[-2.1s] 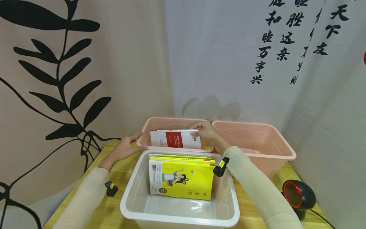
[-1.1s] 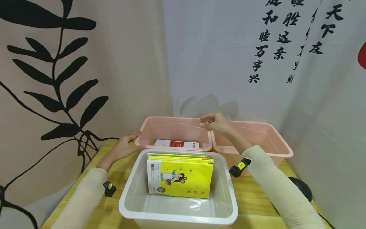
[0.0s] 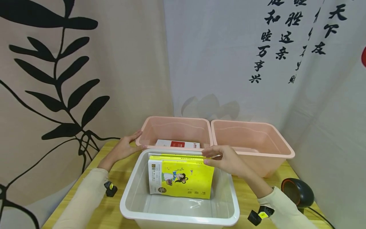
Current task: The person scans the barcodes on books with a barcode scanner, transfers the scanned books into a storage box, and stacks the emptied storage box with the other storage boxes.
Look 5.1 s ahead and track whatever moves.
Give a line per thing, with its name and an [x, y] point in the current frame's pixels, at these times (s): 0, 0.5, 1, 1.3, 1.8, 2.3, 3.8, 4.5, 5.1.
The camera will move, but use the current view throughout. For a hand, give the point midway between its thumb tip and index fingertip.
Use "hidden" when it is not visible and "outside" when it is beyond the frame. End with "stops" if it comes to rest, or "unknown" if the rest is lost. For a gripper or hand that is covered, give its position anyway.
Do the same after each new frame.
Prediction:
yellow book with cartoon girl: [181, 179] [181, 179] [180, 181] [180, 181] [179, 184] [178, 181] [206, 141] [250, 140] [283, 152]
right hand: [199, 157] [201, 165] [200, 168] [200, 170] [200, 175] [198, 171] [234, 128] [281, 129] [318, 138]

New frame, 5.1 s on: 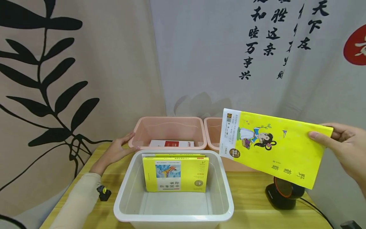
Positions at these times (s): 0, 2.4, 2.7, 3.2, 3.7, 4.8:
yellow book with cartoon girl: [272, 146] [292, 194] [287, 182] [277, 161] [261, 142] [207, 126]
right hand: [305, 131] [312, 172] [310, 164] [304, 146] [289, 128] [230, 114]

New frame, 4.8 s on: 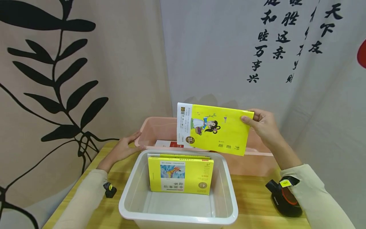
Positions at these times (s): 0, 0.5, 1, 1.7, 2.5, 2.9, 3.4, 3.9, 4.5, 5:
yellow book with cartoon girl: [213, 128] [197, 125] [182, 124] [176, 133] [173, 139] [178, 140] [174, 144] stops
right hand: [236, 116] [217, 112] [202, 112] [193, 122] [188, 130] [192, 133] [194, 129] [200, 139] [200, 155] [199, 161]

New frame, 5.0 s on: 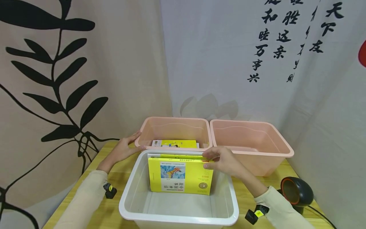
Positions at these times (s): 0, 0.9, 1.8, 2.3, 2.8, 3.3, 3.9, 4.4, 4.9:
yellow book with blue illustration: [181, 176] [180, 179] [180, 178] [180, 171] [182, 164] [193, 154] [216, 149] [241, 148] [272, 153]
right hand: [199, 161] [198, 169] [198, 163] [200, 156] [205, 148] [219, 137] [243, 133] [270, 134] [302, 141]

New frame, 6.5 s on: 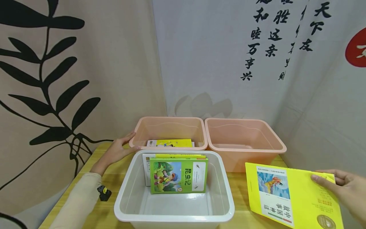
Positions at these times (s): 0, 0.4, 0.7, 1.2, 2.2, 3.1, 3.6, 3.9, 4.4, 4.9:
yellow book with blue illustration: [295, 200] [299, 201] [295, 194] [283, 176] [243, 130] [194, 122] [176, 121] [172, 127] [169, 134] [170, 136]
right hand: [308, 175] [314, 174] [315, 173] [308, 157] [266, 115] [213, 105] [195, 105] [189, 112] [183, 121] [183, 125]

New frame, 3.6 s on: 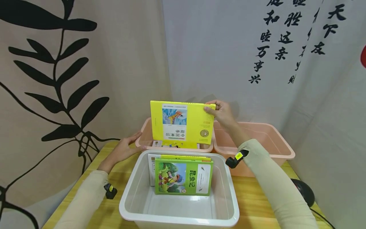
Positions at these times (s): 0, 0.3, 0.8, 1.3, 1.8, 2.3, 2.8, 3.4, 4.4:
yellow book with blue illustration: [182, 122] [178, 128] [174, 135] [176, 137] [179, 137] [176, 144] stops
right hand: [201, 107] [196, 113] [189, 123] [189, 127] [192, 125] [198, 127] [203, 140] [200, 158] [198, 167]

